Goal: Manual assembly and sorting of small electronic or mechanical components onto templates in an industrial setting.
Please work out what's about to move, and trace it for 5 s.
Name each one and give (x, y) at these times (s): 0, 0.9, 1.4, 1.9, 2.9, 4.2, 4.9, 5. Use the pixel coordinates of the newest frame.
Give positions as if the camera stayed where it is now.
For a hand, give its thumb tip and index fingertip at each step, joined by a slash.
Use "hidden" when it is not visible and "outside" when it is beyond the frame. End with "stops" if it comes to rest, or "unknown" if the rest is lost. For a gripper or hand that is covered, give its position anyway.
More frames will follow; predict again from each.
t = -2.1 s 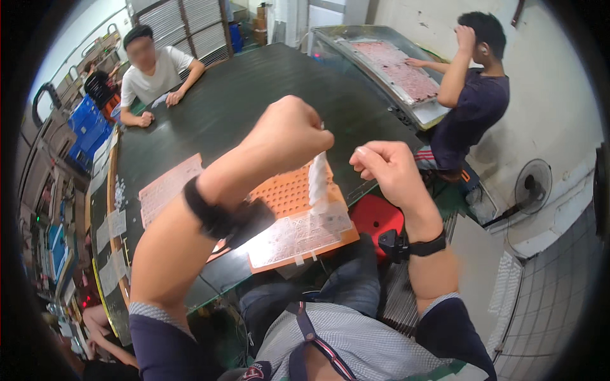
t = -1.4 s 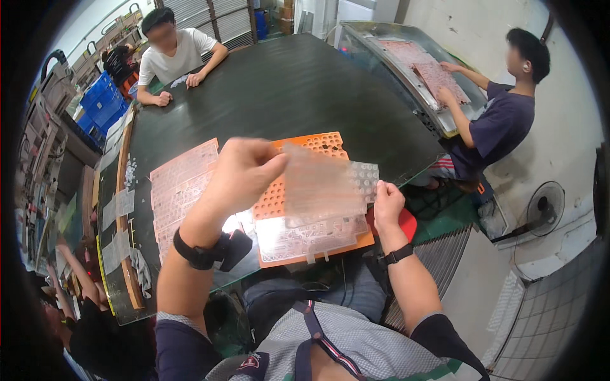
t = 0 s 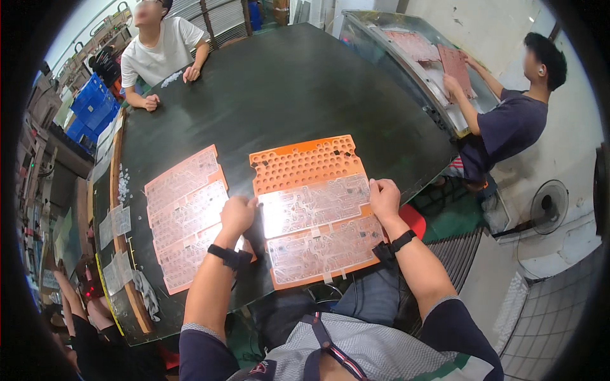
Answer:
clear keyboard membrane sheet: (315, 205) (317, 197) (317, 197) (317, 197) (318, 205) (446, 363) (470, 357) (472, 354)
left hand: (255, 202)/(248, 208) (310, 209)/(284, 184) (303, 221)/(282, 192) (308, 210)/(282, 183) (326, 310)/(323, 296) (391, 316)/(396, 307) (395, 318)/(400, 306) (393, 316)/(400, 304)
right hand: (373, 184)/(373, 189) (337, 199)/(352, 170) (312, 208)/(323, 177) (346, 191)/(359, 163) (286, 197)/(291, 193) outside outside outside

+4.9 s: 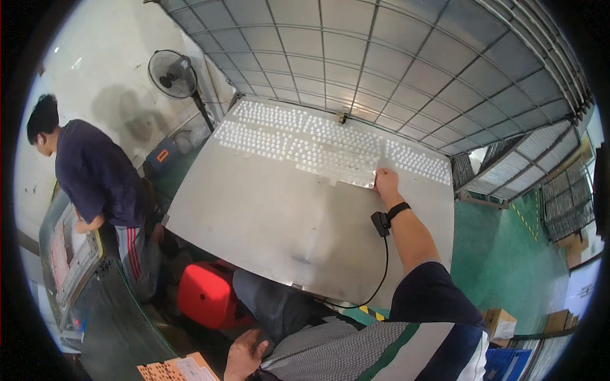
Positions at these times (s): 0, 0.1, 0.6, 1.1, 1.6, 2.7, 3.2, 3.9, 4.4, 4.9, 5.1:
clear keyboard membrane sheet: (193, 370) (193, 370) (193, 370) outside outside outside outside (134, 339) (357, 238) (423, 199) (414, 194)
left hand: (270, 343)/(260, 332) (268, 344)/(257, 333) (265, 380)/(251, 375) outside outside outside outside (217, 320)/(195, 309) (329, 289)/(323, 269) (316, 322)/(314, 312) (315, 322)/(314, 311)
right hand: (378, 169)/(376, 171) (379, 164)/(380, 164) (190, 323)/(185, 319) outside outside/(189, 377) (188, 366)/(164, 355) outside (111, 320)/(119, 314) (408, 220)/(407, 223) (461, 204)/(458, 207) (453, 196)/(450, 198)

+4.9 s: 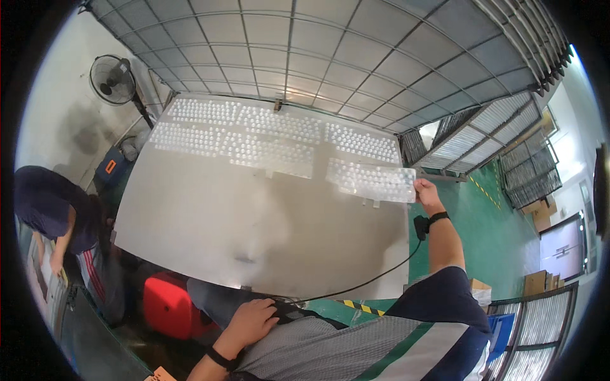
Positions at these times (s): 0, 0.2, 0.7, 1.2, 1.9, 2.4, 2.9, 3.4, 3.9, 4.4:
orange perforated tray: (162, 375) (162, 375) (162, 375) outside (99, 343) stops
left hand: (277, 322)/(274, 312) (276, 322)/(273, 311) (274, 334)/(263, 330) outside outside outside outside unknown
right hand: (414, 181)/(411, 184) (404, 173)/(401, 176) (316, 131)/(315, 133) outside outside outside outside outside outside outside

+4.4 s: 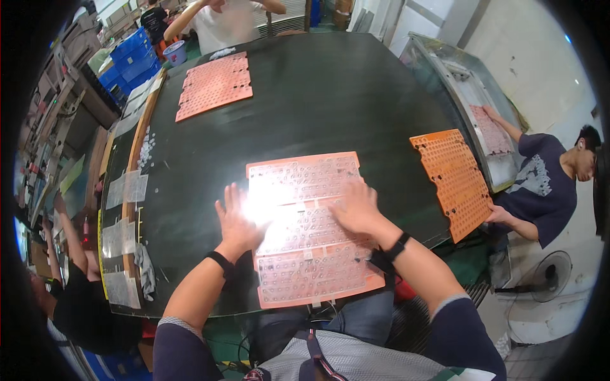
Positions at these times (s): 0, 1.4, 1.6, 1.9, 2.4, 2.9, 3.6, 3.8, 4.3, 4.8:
clear keyboard membrane sheet: (303, 178) (303, 178) (303, 178) (303, 178) (303, 178) (314, 174) (427, 137) (488, 179) (525, 291) (481, 339)
left hand: (267, 218)/(240, 190) (265, 183)/(240, 163) (289, 197)/(270, 169) (380, 332)/(371, 308) (304, 354)/(320, 335) (279, 369)/(282, 366) (322, 374)/(319, 369) (337, 372)/(339, 368) (367, 376)/(371, 370) (371, 362)/(372, 359)
right hand: (330, 208)/(348, 180) (399, 179)/(393, 180) (441, 206)/(425, 206) unknown

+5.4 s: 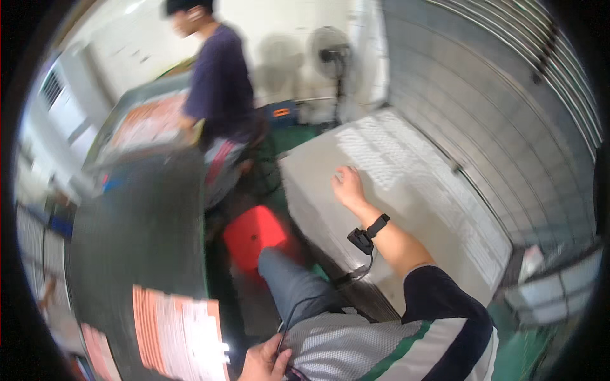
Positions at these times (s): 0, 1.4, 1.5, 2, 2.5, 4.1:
clear keyboard membrane sheet: (173, 335) (139, 269) (137, 250) (390, 204) (424, 237) hidden
left hand: (290, 351)/(284, 335) outside outside/(294, 380) (302, 373)/(307, 360) (309, 353)/(318, 342) outside
right hand: (337, 177)/(343, 172) (113, 250)/(120, 242) (111, 222)/(120, 213) (447, 208)/(443, 212) (456, 261)/(452, 261) (217, 377)/(214, 369)

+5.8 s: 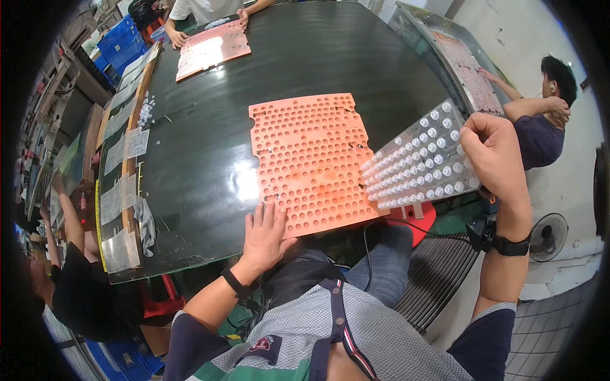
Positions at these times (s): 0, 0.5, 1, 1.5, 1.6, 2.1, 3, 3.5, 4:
clear keyboard membrane sheet: (421, 162) (432, 159) (381, 124) (334, 172) (335, 170) (336, 166) (325, 191) (317, 199) (318, 198)
left hand: (292, 241)/(282, 208) (291, 242)/(278, 209) (278, 234)/(265, 209) (352, 226)/(353, 216) (359, 225)/(361, 217) (347, 214)/(351, 207) (258, 199)/(256, 201) (258, 208)/(255, 212) (295, 226)/(283, 203)
right hand: (466, 131)/(470, 144) (462, 132)/(465, 143) (432, 127)/(423, 132) (362, 209)/(354, 214) (361, 210)/(353, 217) (357, 205)/(345, 213) (394, 173)/(390, 172) (380, 178)/(378, 177) (373, 204)/(374, 197)

